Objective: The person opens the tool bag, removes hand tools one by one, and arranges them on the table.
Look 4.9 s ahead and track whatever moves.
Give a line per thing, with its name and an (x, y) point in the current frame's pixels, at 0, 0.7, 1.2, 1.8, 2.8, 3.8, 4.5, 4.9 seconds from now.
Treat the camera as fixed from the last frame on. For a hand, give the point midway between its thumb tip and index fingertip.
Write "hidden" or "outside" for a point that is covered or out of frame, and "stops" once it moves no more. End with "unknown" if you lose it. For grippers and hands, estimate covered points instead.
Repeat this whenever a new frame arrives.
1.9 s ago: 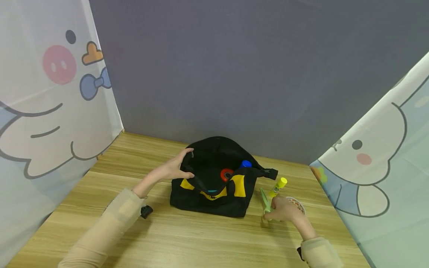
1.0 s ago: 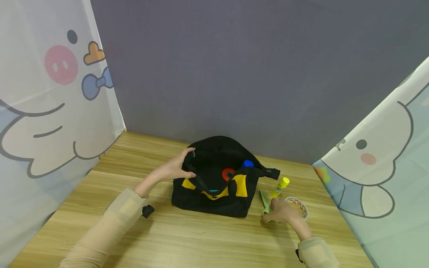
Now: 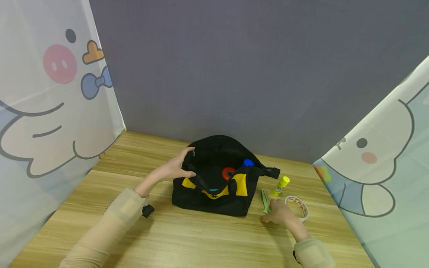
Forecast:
right hand: (268, 222) (269, 223) (274, 208) (257, 174) (228, 164) (217, 174) (222, 175) (223, 174)

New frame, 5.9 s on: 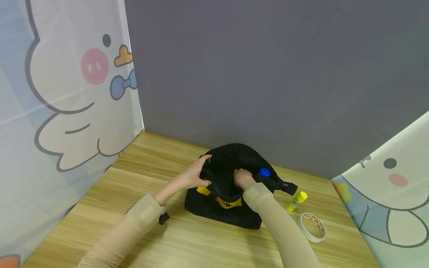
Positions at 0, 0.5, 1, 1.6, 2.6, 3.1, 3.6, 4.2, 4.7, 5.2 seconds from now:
orange tape roll: hidden hidden (232, 184) (230, 183) (228, 179) (229, 177) (230, 175) (233, 174) (239, 173) (247, 175)
right hand: (238, 181) (234, 183) (232, 183) (229, 184) (225, 184) (225, 181) (228, 180) (231, 178) (236, 178) (244, 179)

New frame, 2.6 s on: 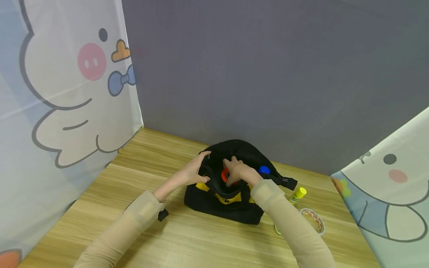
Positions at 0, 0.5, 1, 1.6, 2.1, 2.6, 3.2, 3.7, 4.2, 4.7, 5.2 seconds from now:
orange tape roll: (227, 176) (228, 173) (230, 171) (232, 170) (238, 169) (245, 171) (260, 178) (279, 188) (293, 194) (304, 205) (311, 220)
right hand: (225, 180) (225, 177) (227, 176) (230, 175) (236, 174) (244, 176) (258, 184) (277, 194) (293, 201) (303, 212) (311, 227)

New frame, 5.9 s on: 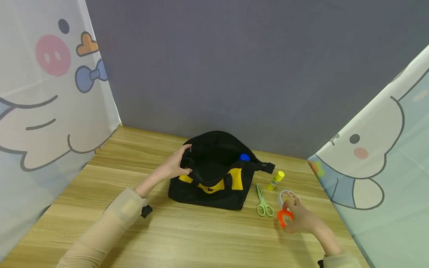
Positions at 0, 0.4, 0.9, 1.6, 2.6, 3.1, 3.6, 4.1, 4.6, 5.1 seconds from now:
orange tape roll: (286, 220) (287, 229) (287, 231) stops
right hand: (289, 226) (288, 233) (288, 236) (287, 234) (276, 177) (248, 161) (237, 157) (237, 155) (235, 160) (235, 164)

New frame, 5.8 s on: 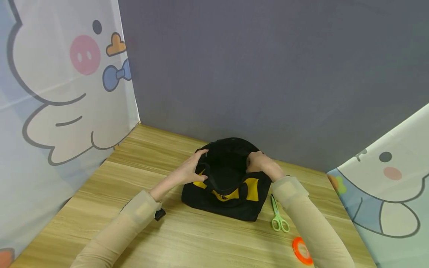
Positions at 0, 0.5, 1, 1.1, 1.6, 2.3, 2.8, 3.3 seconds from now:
glue bottle with blue cap: hidden (242, 174) (244, 164) (245, 162) (264, 159) (293, 181) (312, 202) (328, 213)
right hand: (249, 174) (246, 169) (247, 158) (249, 156) (269, 153) (297, 175) (320, 199) (339, 208)

